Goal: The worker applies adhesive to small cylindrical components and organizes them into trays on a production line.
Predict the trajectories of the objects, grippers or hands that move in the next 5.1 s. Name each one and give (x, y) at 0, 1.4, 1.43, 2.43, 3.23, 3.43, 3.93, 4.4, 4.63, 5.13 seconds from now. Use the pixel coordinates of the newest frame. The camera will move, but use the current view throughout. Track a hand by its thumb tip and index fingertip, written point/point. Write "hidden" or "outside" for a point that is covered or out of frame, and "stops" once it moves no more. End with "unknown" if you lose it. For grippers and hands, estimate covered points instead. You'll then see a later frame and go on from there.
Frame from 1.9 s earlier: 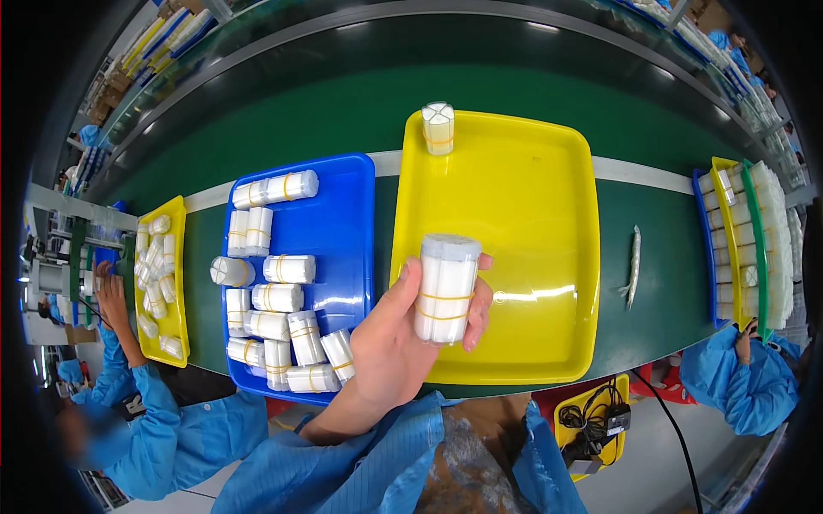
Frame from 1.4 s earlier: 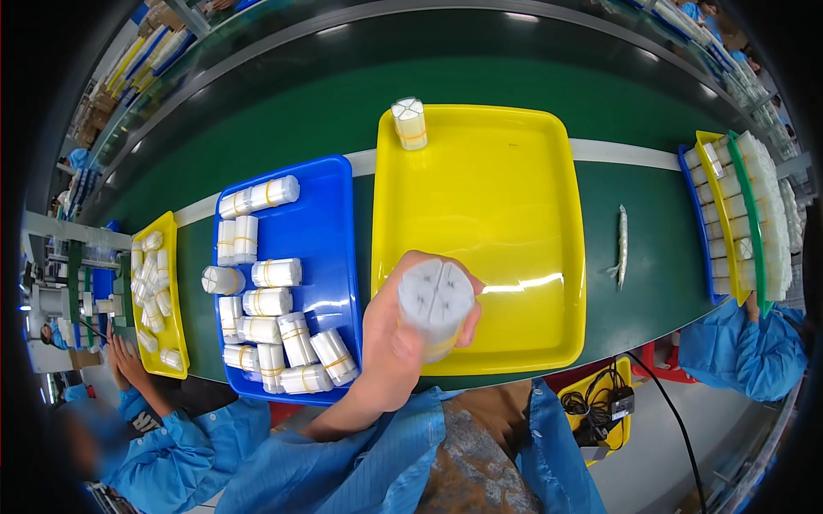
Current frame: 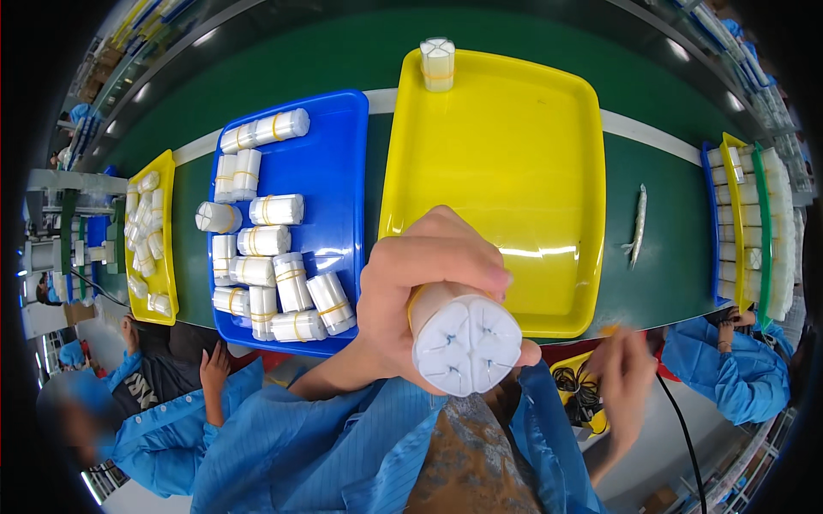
white rubber-banded cylinder bundle: (460, 337) (423, 122) (439, 87) (465, 63) (460, 57) stops
white rubber-banded cylinder bundle: (283, 126) (283, 126) (283, 126) (329, 128) (395, 150) (374, 158) (361, 160) (354, 148) (380, 142) (353, 143)
slim white pointed applicator tool: (639, 225) (482, 96) (492, 67) (485, 55) (494, 32) (498, 21) outside (454, 164) (467, 162) (575, 83)
left hand: (524, 370)/(492, 289) (345, 189)/(313, 96) (324, 180)/(301, 95) (312, 87)/(339, 78) (303, 80)/(418, 83) (288, 96)/(403, 90) (281, 91)/(380, 79) (278, 88)/(333, 77) (403, 125)/(373, 79) (328, 112)/(374, 93)
right hand: (603, 338)/(605, 338) (417, 134)/(416, 84) (430, 110)/(435, 57) (457, 85)/(467, 33) unknown

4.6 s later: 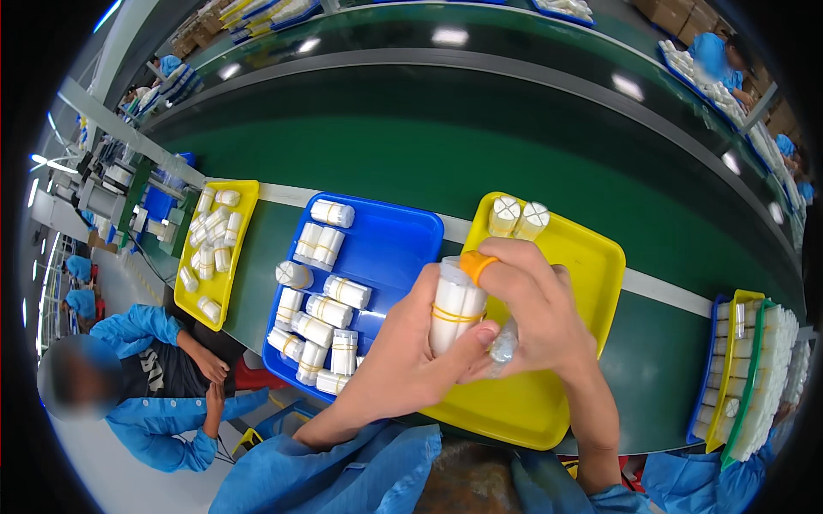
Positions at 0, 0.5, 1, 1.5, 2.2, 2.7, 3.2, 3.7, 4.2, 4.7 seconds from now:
white rubber-banded cylinder bundle: (457, 308) (438, 302) (436, 280) (467, 277) (560, 232) stops
white rubber-banded cylinder bundle: (332, 213) (332, 213) (332, 213) (330, 214) (365, 256) (412, 276) (489, 322) (499, 327) (492, 330) (506, 329)
slim white pointed applicator tool: (505, 342) (587, 315) (492, 272) (519, 279) (572, 226) (634, 249) (608, 348) (617, 347) (608, 326) (626, 295)
left hand: (475, 313)/(464, 255) (434, 295)/(461, 263) (393, 245)/(455, 227) (340, 241)/(337, 196) (342, 234)/(374, 208) (410, 256)/(430, 230) (525, 345)/(511, 300) (535, 340)/(522, 304) (529, 341)/(516, 308) (541, 343)/(528, 302)
right hand: (453, 344)/(470, 275) (517, 314)/(535, 300) (435, 308)/(460, 266) (464, 305)/(470, 240) (552, 239)/(564, 215) (584, 239)/(594, 234) (675, 304)/(622, 366) (685, 292)/(636, 349) (682, 280)/(642, 339) (682, 228)/(650, 285)

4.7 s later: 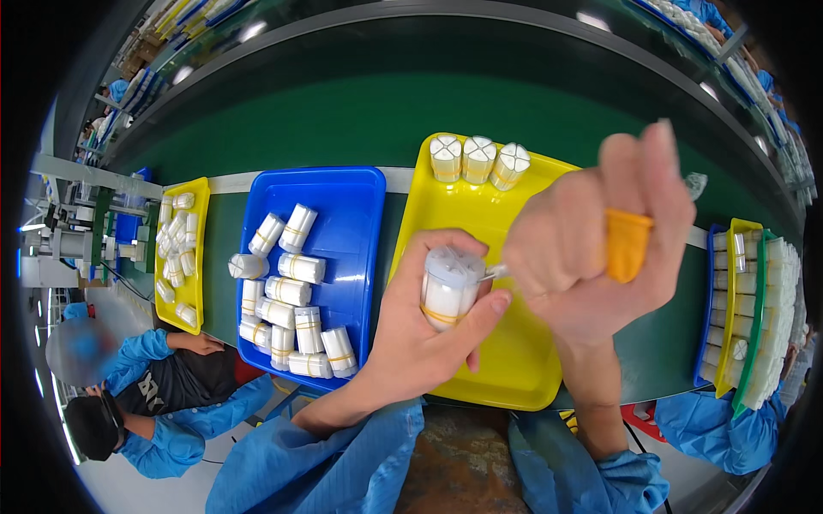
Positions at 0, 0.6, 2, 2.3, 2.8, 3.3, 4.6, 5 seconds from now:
white rubber-banded cylinder bundle: (450, 288) (372, 271) (454, 278) (384, 244) (384, 249) (370, 241) (488, 326) (483, 319)
slim white pointed applicator tool: (589, 231) (444, 300) (575, 199) (470, 267) (437, 289) (544, 239) (626, 317) (628, 305)
left hand: (500, 298)/(479, 251) (404, 259)/(395, 206) (478, 280)/(467, 221) (427, 249)/(412, 193) (412, 250)/(352, 174) (369, 224)/(380, 195) (501, 319)/(506, 264) (517, 329)/(502, 265)
right hand: (656, 137)/(620, 216) (391, 320)/(380, 232) (581, 104)/(558, 180) (413, 312)/(410, 199) (407, 292)/(399, 221) (452, 249)/(482, 178) (746, 257)/(665, 326) (746, 254)/(678, 307)

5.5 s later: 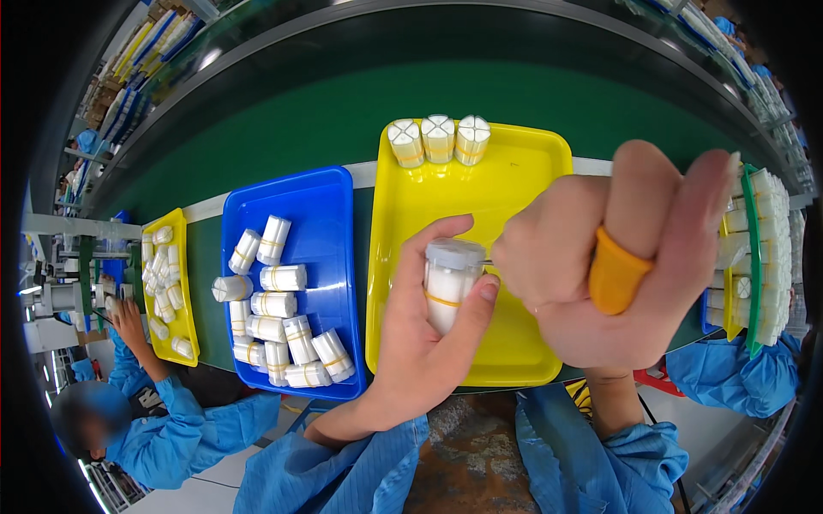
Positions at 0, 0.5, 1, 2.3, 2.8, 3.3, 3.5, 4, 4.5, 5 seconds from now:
white rubber-banded cylinder bundle: (451, 285) (440, 277) (448, 278) (359, 260) (354, 234) (346, 186) (350, 227) (533, 161) (506, 146) (500, 141)
white rubber-banded cylinder bundle: (274, 239) (274, 239) (274, 239) (274, 239) (274, 239) (274, 239) (273, 240) (275, 226) (287, 245) (343, 242)
slim white pointed applicator tool: (592, 253) (578, 239) (580, 248) (406, 288) (414, 246) (433, 197) (437, 216) (585, 154) (535, 123) (499, 187)
left hand: (490, 293)/(466, 235) (476, 281)/(449, 223) (483, 283)/(456, 221) (367, 240)/(358, 188) (368, 263)/(324, 197) (334, 241)/(280, 152) (297, 251)/(276, 203) (296, 236)/(269, 200) (295, 241)/(267, 208) (289, 222)/(345, 188)
right hand: (724, 185)/(662, 233) (701, 167)/(651, 209) (721, 190)/(657, 237) (395, 313)/(363, 221) (378, 302)/(364, 193) (358, 241)/(360, 177) (367, 249)/(359, 171) (526, 191)/(530, 142) (511, 154)/(516, 112) (443, 210)/(437, 197)

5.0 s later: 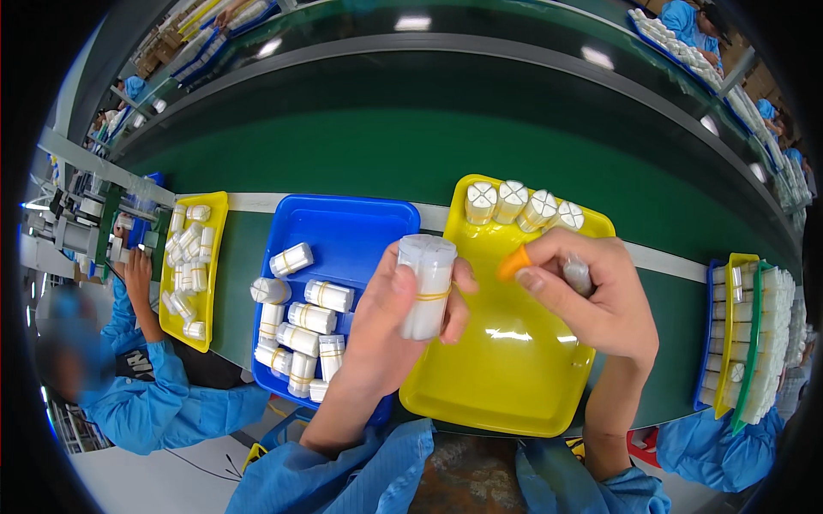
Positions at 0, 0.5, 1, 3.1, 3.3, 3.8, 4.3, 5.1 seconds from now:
white rubber-banded cylinder bundle: (426, 287) (424, 310) (429, 350) (596, 228) stops
white rubber-banded cylinder bundle: (291, 260) (291, 260) (292, 252) (468, 314) (471, 313) (480, 233) (473, 226) (473, 226)
white rubber-banded cylinder bundle: (329, 296) (329, 296) (329, 296) hidden (332, 288) (324, 271) (417, 254) (440, 325)
slim white pointed applicator tool: (576, 274) (482, 285) (483, 324) (520, 309) (519, 312) (492, 235) (564, 237) (478, 312)
left hand: (389, 260)/(437, 238) (404, 259)/(425, 197) (297, 268)/(293, 237) (382, 285)/(396, 240) (336, 300)/(344, 265) (323, 269)/(301, 252) (396, 241)/(424, 220) (385, 307)/(384, 261)
right hand: (528, 283)/(523, 270) (441, 344)/(446, 288) (441, 371)/(417, 290) (462, 333)/(476, 269) (453, 324)/(476, 268) (483, 244)/(486, 204) (535, 237)/(552, 196) (429, 358)/(424, 298)

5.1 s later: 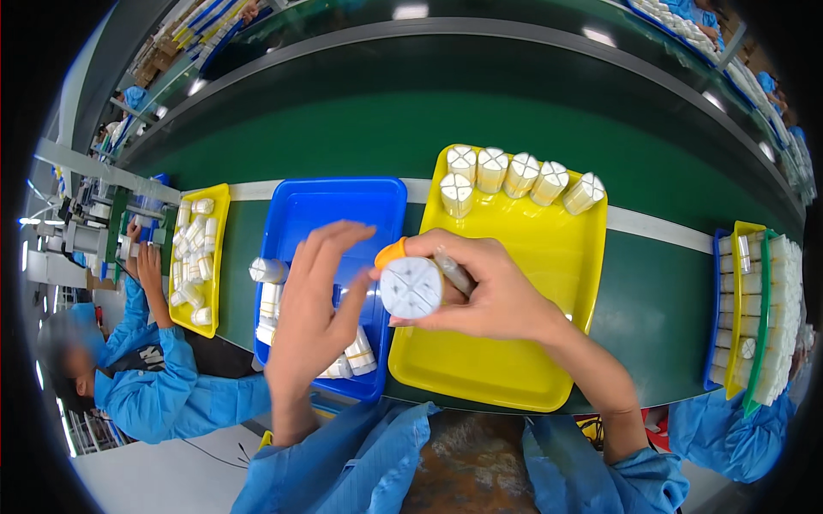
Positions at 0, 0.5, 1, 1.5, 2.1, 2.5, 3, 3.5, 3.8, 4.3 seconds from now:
white rubber-banded cylinder bundle: (414, 287) (472, 227) (494, 192) stops
white rubber-banded cylinder bundle: (359, 351) (352, 371) (344, 245) (443, 243) (355, 264) (399, 279) (496, 231) (524, 204) stops
white rubber-banded cylinder bundle: (299, 292) (299, 292) (299, 292) (299, 292) (299, 292) (299, 292) (300, 266) (386, 247) (423, 242) (385, 257)
slim white pointed applicator tool: (454, 274) (511, 242) (507, 203) (560, 218) (464, 251) (444, 279) (550, 221) (552, 191) (493, 254) (497, 258)
left hand: (365, 274)/(362, 229) (347, 375)/(368, 356) (360, 251)/(349, 231) (401, 208)/(460, 199) (308, 235)/(378, 217) (351, 288)/(348, 236) (320, 269)/(322, 252) (361, 254)/(352, 210) (445, 272)/(420, 219) (357, 237)/(405, 233)
right hand: (407, 322)/(398, 260) (475, 257)/(481, 209) (487, 207)/(506, 170) (512, 217)/(518, 215) (408, 290)/(431, 260) (385, 331)/(400, 267) (495, 265)/(522, 189) (525, 208)/(549, 175) (454, 273)/(456, 229) (452, 256)/(446, 241)

